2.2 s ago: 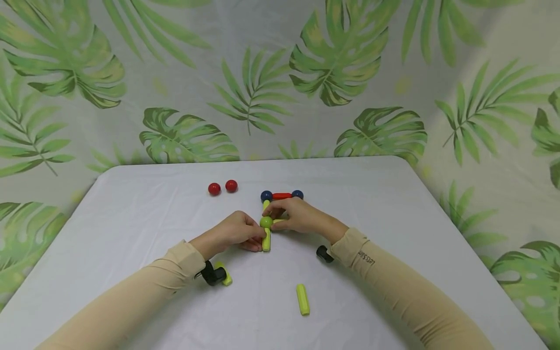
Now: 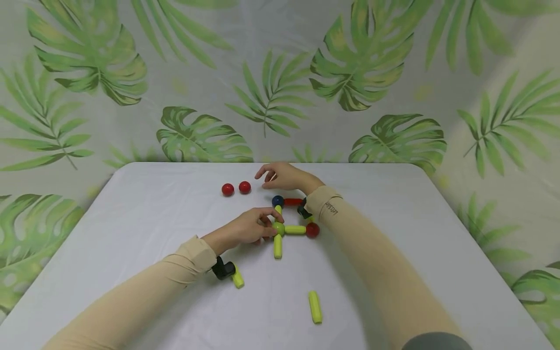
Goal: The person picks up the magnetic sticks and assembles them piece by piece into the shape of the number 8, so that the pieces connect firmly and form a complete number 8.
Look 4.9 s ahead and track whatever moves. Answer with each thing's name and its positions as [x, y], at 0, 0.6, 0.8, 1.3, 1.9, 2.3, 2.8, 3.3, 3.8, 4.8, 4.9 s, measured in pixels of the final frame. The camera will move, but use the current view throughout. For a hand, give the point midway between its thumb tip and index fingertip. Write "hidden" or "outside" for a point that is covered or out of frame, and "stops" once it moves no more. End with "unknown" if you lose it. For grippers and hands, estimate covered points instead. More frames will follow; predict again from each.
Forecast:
red magnetic ball: [245, 188] [244, 188] [246, 189] [254, 187] [273, 187] [285, 194] [290, 214] [286, 244] [282, 261] [277, 263] [277, 263]
right hand: [264, 183] [249, 187] [250, 188] [256, 188] [275, 188] [287, 194] [293, 216] [289, 245] [284, 263] [279, 263] [279, 262]

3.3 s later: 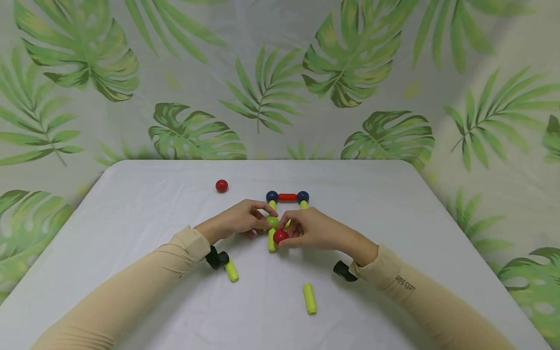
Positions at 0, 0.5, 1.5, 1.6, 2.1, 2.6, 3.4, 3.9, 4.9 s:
red magnetic ball: [281, 237] [276, 255] [271, 257] stops
left hand: [277, 221] [277, 221] [277, 221] [277, 221] [277, 221] [277, 221] [275, 239] [276, 257] [275, 254]
right hand: [284, 239] [278, 256] [274, 256] [274, 256] [273, 256] [274, 256] [292, 259] [305, 268] [309, 289]

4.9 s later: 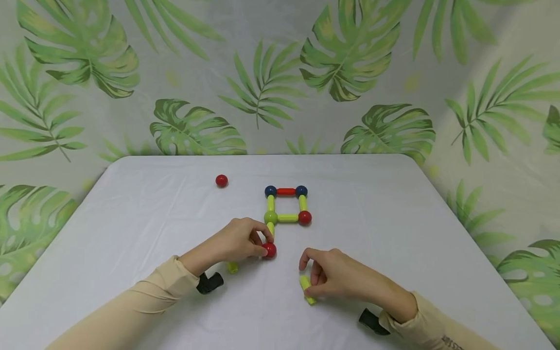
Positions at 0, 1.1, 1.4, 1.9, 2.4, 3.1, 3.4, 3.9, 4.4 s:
yellow-green magnetic stick: [307, 290] [307, 270] [306, 269] [304, 268] [294, 255] [290, 252] stops
right hand: [306, 281] [313, 269] [312, 268] [309, 266] [298, 254] [293, 252] [293, 251] [288, 228] [264, 191]

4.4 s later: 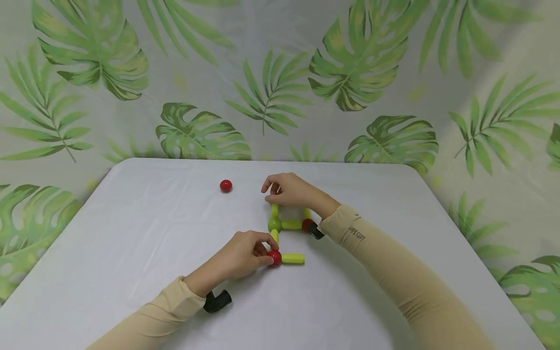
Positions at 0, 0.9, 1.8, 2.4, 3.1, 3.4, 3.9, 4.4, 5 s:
red magnetic ball: [226, 186] [226, 186] [233, 190] [250, 192] [284, 205] [297, 219] [309, 234] [314, 250] [314, 255]
right hand: [269, 196] [234, 185] [234, 193] [251, 194] [284, 208] [297, 220] [308, 235] [314, 251] [313, 255]

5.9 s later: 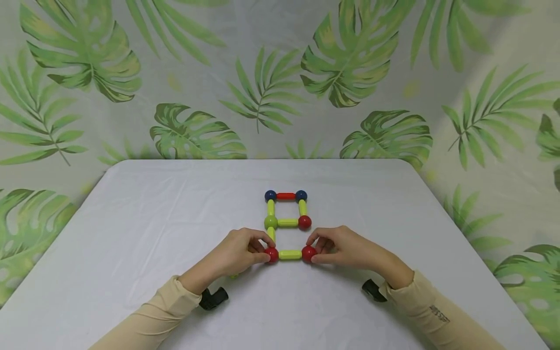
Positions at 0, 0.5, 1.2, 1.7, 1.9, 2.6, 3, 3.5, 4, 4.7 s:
yellow-green magnetic stick: hidden [232, 272] [232, 272] [231, 268] [233, 267] [231, 267] [235, 261] [262, 241] [290, 229] [310, 226]
left hand: [276, 253] [272, 251] [239, 249] [238, 253] [241, 254] [238, 262] [242, 254] [268, 236] [293, 223] [312, 223]

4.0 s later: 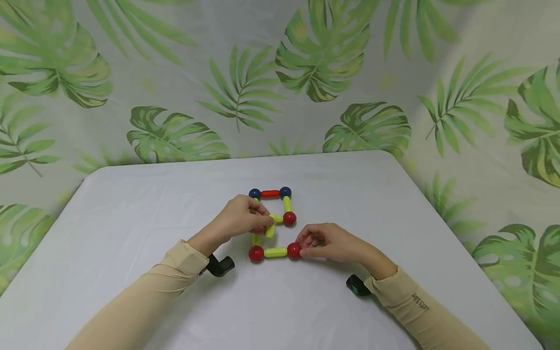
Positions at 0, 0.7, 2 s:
yellow-green magnetic stick: [271, 227] [292, 222] [292, 234]
left hand: [276, 220] [295, 219] [295, 229]

